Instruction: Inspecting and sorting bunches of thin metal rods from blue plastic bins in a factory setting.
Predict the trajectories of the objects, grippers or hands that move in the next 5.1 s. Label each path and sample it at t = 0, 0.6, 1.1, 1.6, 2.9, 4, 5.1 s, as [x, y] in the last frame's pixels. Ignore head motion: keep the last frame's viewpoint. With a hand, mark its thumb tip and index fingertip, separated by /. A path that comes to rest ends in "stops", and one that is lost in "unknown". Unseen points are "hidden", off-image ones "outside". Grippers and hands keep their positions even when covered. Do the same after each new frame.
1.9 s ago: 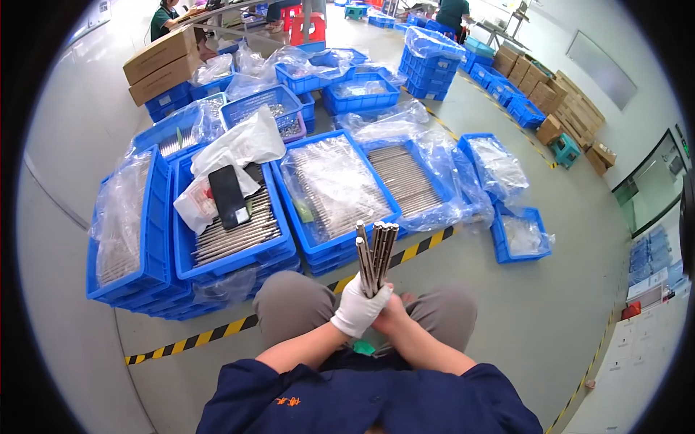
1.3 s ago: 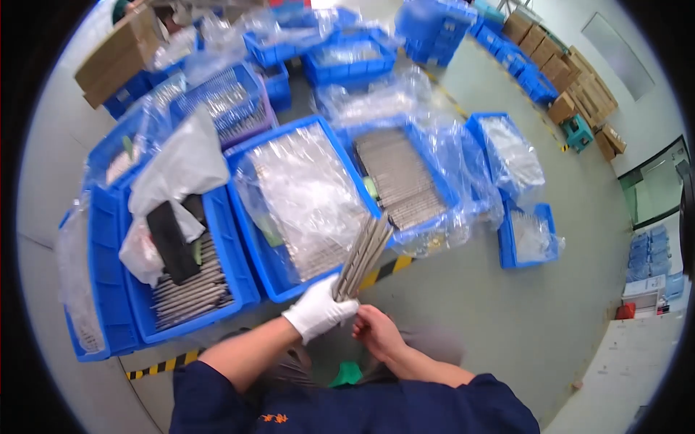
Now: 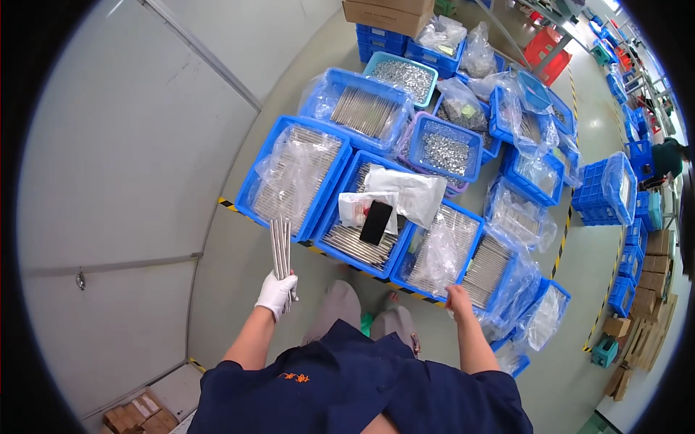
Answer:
bunch of thin metal rods: [282, 261] [300, 130] [339, 99] [334, 102] hidden hidden hidden
left hand: [295, 279]/[291, 274] [297, 147]/[295, 145] [335, 109]/[332, 109] [334, 110]/[328, 105] [276, 98]/[278, 92] [474, 291]/[474, 285] [464, 281]/[469, 265]
right hand: [447, 287]/[445, 291] [357, 164]/[364, 168] [341, 165]/[350, 167] [338, 168]/[347, 169] [339, 165]/[349, 166] [429, 324]/[426, 321] [452, 341]/[451, 338]

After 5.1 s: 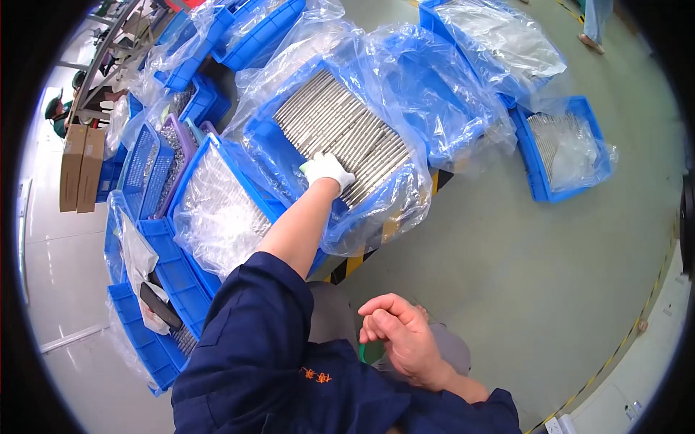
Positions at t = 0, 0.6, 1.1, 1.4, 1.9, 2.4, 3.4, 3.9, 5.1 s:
bunch of thin metal rods: hidden [360, 151] [353, 127] [347, 135] [272, 266] [268, 381] [224, 290] [218, 295] [204, 309]
left hand: [352, 176]/[326, 157] [350, 167]/[344, 164] [341, 134]/[337, 130] [337, 147]/[332, 142] [288, 303]/[289, 288] [229, 403]/[269, 388] [249, 329]/[253, 313] [243, 339]/[246, 330] [239, 344]/[243, 331]

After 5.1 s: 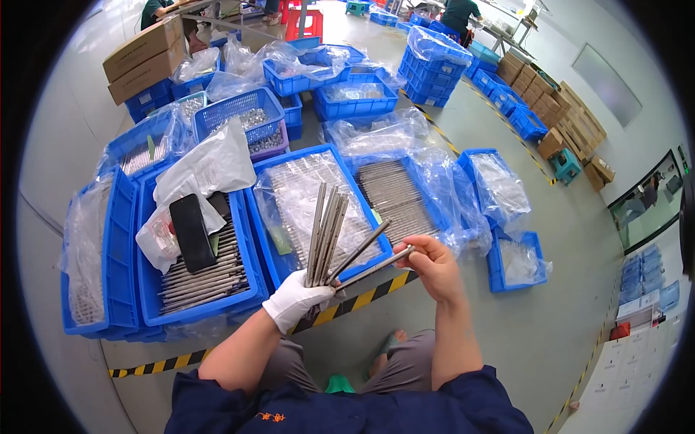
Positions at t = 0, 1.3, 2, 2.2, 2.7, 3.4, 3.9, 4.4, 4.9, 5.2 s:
bunch of thin metal rods: [324, 244] [312, 241] [331, 255] [330, 253] [331, 253] [314, 244] [291, 235] [343, 275] [340, 274] [340, 270]
left hand: [334, 292]/[337, 284] [326, 274]/[331, 269] [337, 293]/[340, 290] [338, 292]/[340, 290] [341, 290]/[344, 290] [331, 278]/[334, 272] [310, 262]/[313, 249] [349, 304]/[354, 296] [351, 304]/[351, 295] [350, 299]/[348, 293]
right hand: [410, 255]/[404, 241] [336, 339]/[331, 340] [416, 242]/[409, 237] [407, 248]/[406, 239] [342, 285]/[342, 274] [355, 281]/[349, 288] [330, 371]/[325, 372] [401, 243]/[393, 242] [404, 247]/[397, 244] [396, 252]/[396, 246]

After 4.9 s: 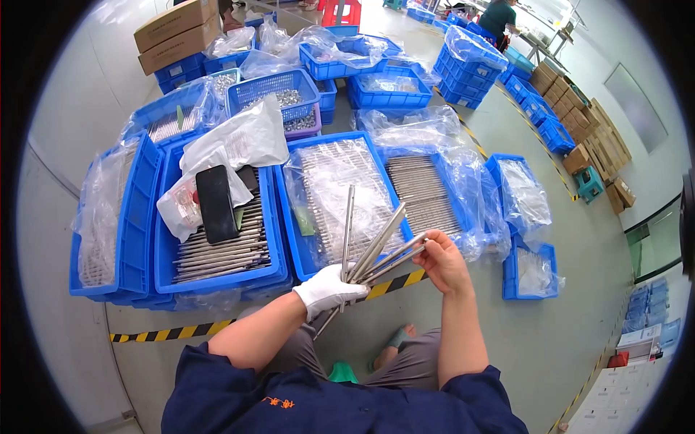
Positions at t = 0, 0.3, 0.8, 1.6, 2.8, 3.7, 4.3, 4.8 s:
bunch of thin metal rods: [364, 260] [364, 257] [359, 251] [342, 235] [364, 262] [350, 258] [345, 240] [334, 244]
left hand: [371, 292]/[371, 284] [372, 286]/[369, 281] [366, 282]/[366, 273] [355, 265]/[357, 257] [366, 286]/[367, 287] [359, 273]/[360, 277] [361, 257]/[362, 248] [347, 261]/[351, 251]
right hand: [430, 241]/[424, 237] [422, 245]/[422, 239] [381, 266]/[379, 257] [375, 271]/[367, 275] [432, 238]/[426, 234] [397, 254]/[392, 247] [365, 280]/[357, 284] [363, 319]/[357, 314]

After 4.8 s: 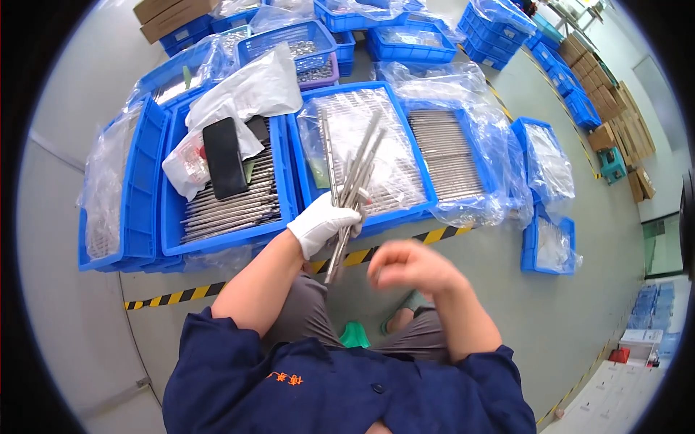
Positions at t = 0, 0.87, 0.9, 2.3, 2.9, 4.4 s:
bunch of thin metal rods: [350, 195] [368, 226] [368, 227] [359, 210] [350, 203] [374, 241]
left hand: [363, 214]/[368, 203] [387, 244]/[383, 246] [386, 245]/[383, 247] [380, 221]/[381, 220] [369, 208]/[366, 192] [400, 240]/[400, 248]
right hand: [379, 279]/[372, 273] [429, 202]/[423, 198] [429, 203]/[424, 200] [426, 199]/[417, 200] [351, 291]/[345, 295] [403, 219]/[400, 214]

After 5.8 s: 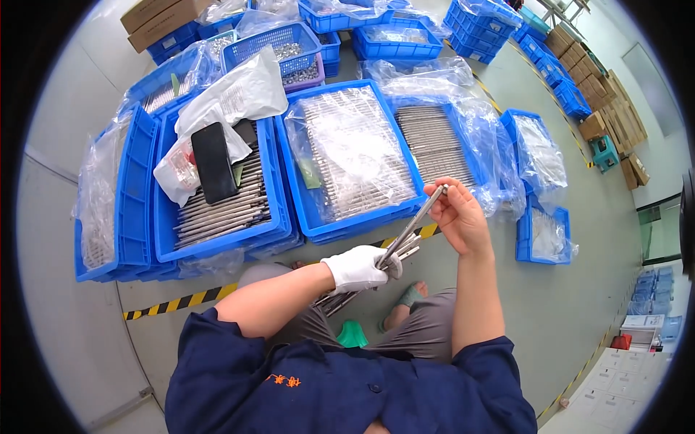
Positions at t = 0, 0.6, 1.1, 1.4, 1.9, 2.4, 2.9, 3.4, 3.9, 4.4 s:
bunch of thin metal rods: [375, 269] [360, 271] [345, 219] [347, 226] [301, 196] [304, 196] [310, 202] [316, 196] [317, 200] [340, 210]
left hand: [387, 279]/[395, 277] [380, 264]/[386, 262] [369, 217]/[370, 183] [365, 213]/[370, 214] [300, 163]/[305, 168] [300, 162]/[302, 165] [307, 170]/[312, 169] [313, 164]/[318, 163] [318, 169]/[323, 172] [336, 209]/[339, 198]
right hand: [452, 187]/[440, 181] [389, 223]/[383, 219] [417, 199]/[403, 202] [372, 230]/[360, 240] [354, 306]/[349, 305] [415, 397]/[404, 407] [397, 415]/[390, 426] [338, 407]/[320, 420] [483, 307]/[478, 304] [389, 239]/[382, 225]

